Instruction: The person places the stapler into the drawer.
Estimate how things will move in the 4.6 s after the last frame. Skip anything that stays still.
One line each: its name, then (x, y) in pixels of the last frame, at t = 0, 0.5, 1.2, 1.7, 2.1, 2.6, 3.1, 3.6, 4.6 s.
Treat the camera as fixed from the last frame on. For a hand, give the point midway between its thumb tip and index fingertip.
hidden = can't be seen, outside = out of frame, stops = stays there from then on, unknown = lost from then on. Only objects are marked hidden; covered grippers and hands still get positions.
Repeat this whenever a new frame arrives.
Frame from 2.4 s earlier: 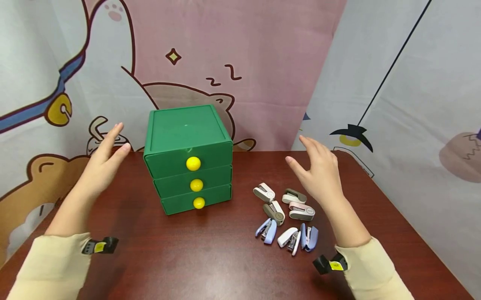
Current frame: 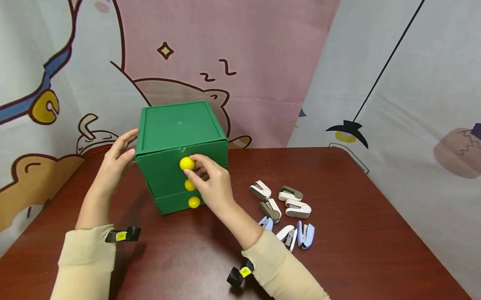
green drawer with yellow knob: (183, 159) (185, 168) (186, 178) stops
right hand: (191, 166) (193, 180) (197, 197) (200, 198) (220, 187) (266, 151) (265, 153) (263, 168) (264, 187)

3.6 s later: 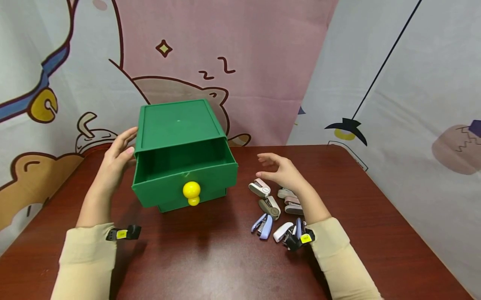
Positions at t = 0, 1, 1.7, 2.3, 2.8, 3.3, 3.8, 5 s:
pink and white mini stapler: (260, 187) (260, 187) (259, 188) (258, 179) (258, 171) (258, 164) (253, 150) (214, 149)
right hand: (262, 165) (263, 184) (263, 189) (261, 179) (260, 170) (259, 164) (255, 148) (215, 149)

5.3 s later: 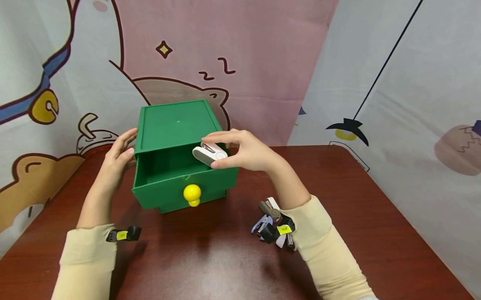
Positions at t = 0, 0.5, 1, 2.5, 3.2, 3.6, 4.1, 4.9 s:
olive-brown and white mini stapler: (288, 193) (288, 193) (288, 193) (288, 193) (288, 193) (289, 192) (288, 191) (286, 184)
right hand: (213, 154) (214, 159) (220, 152) (285, 175) (294, 188) (295, 191) (294, 190) (292, 182)

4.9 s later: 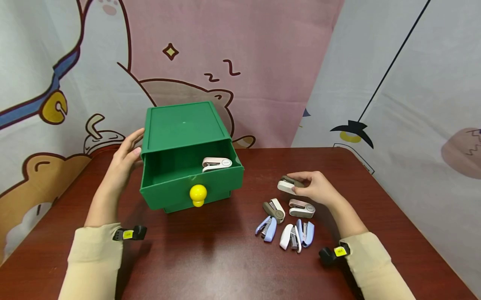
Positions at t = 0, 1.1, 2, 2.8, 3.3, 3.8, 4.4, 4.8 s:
olive-brown and white mini stapler: (290, 185) (279, 173) (229, 150) (195, 159) (198, 166) (188, 174) stops
right hand: (296, 184) (283, 169) (234, 148) (200, 157) (199, 163) (203, 152) (238, 155) (261, 170)

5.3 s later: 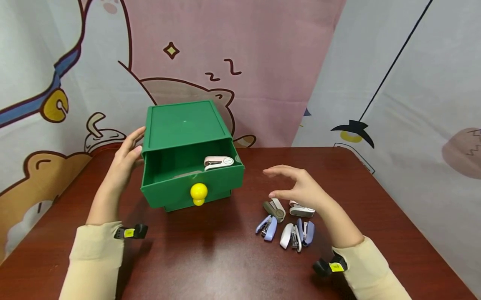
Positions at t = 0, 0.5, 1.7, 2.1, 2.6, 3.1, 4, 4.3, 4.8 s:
olive-brown and white mini stapler: (274, 210) (274, 210) (276, 210) (277, 204) (276, 195) (276, 182) (247, 155) (227, 148) (195, 151)
right hand: (272, 184) (278, 199) (278, 212) (278, 205) (278, 196) (279, 181) (249, 154) (227, 147) (194, 150)

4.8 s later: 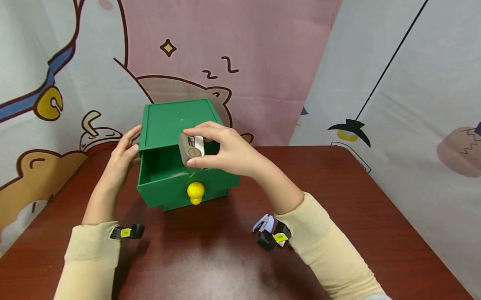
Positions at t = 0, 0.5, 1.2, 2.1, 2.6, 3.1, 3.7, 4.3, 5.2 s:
green drawer with yellow knob: (189, 177) (189, 177) (189, 177) (189, 177) (189, 177) (189, 177) (189, 176) (188, 175) (186, 154)
olive-brown and white mini stapler: (192, 149) (171, 158) (170, 163) (160, 167) (160, 167) (160, 167) (160, 167) (160, 167) hidden
right hand: (191, 149) (171, 157) (167, 164) (167, 157) (177, 152) (200, 176) (202, 194) (198, 193) (191, 160)

